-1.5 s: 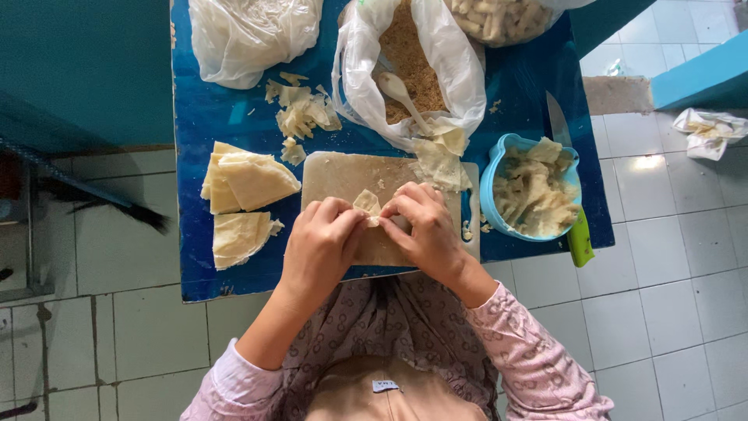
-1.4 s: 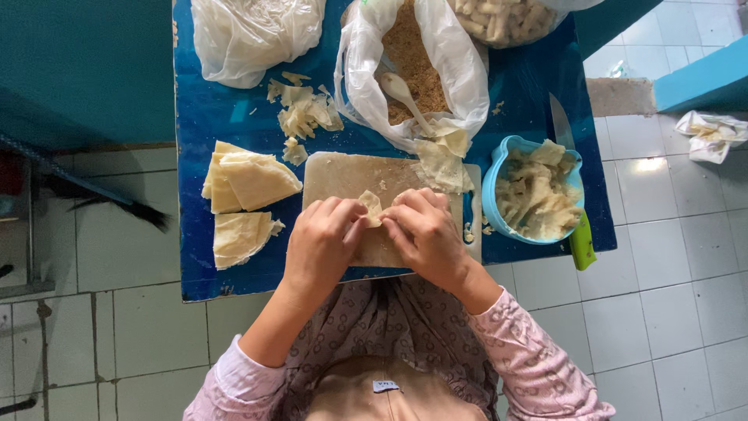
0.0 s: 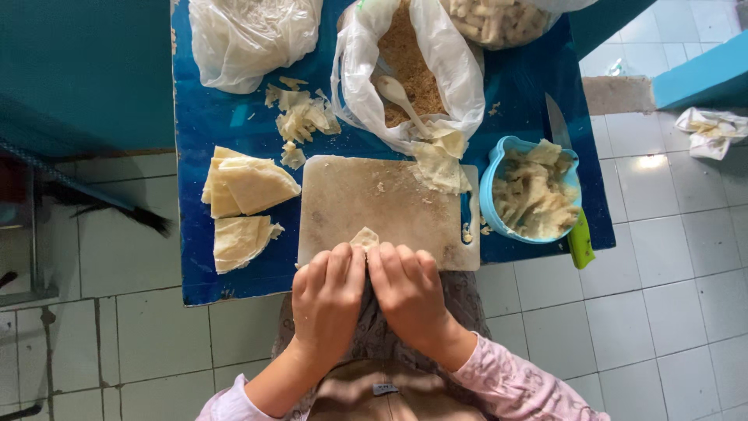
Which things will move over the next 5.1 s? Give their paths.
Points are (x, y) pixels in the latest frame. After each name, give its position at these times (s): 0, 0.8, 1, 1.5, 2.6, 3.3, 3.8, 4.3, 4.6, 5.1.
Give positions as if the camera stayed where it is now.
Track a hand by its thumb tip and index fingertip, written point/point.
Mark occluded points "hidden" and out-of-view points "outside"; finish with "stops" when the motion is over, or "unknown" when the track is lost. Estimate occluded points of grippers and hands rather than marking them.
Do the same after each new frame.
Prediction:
small rolled pastry wrapper: (365, 241) (361, 211) (358, 210) (484, 40) hidden hidden hidden hidden hidden hidden
stack of triangular pastry wrappers: (257, 186) (257, 186) (257, 186) (257, 186) (243, 179) (308, 220) (326, 236) (298, 251) (318, 245) (313, 251)
single thin pastry wrapper: hidden hidden hidden hidden hidden hidden hidden (375, 212) (341, 224) (350, 238)
left hand: (354, 275)/(355, 246) (261, 212)/(235, 168) (260, 213)/(228, 173) (247, 205)/(204, 173) (216, 193)/(201, 173) (254, 216)/(325, 182) (327, 231)/(347, 209) (270, 228)/(304, 216) (330, 242)/(339, 223) (336, 250)/(335, 231)
right hand: (379, 277)/(373, 248) (366, 221)/(366, 197) (365, 218)/(367, 208) (491, 76)/(495, 70) (266, 173)/(270, 158) (328, 264)/(320, 250) (358, 232)/(352, 235) (407, 198)/(398, 202) (356, 257)/(344, 232) (367, 228)/(361, 228)

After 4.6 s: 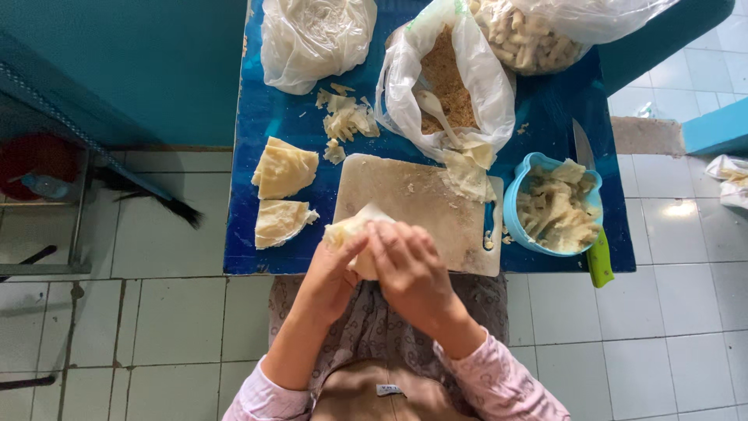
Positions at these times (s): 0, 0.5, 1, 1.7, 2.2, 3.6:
stack of triangular pastry wrappers: (348, 237) (344, 242) (321, 216) (330, 227) (332, 182) (319, 232)
single thin pastry wrapper: (374, 218) (378, 235) (373, 205) (366, 218) (371, 187) (380, 173)
left hand: (359, 236)/(368, 222) (364, 244)/(364, 228) (349, 213)/(342, 205) (335, 216)/(338, 206) (357, 187)/(343, 174) (329, 227)/(327, 209)
right hand: (382, 252)/(374, 226) (393, 229)/(388, 228) (395, 198)/(404, 171) (380, 206)/(376, 193) (388, 177)/(386, 176) (356, 245)/(352, 224)

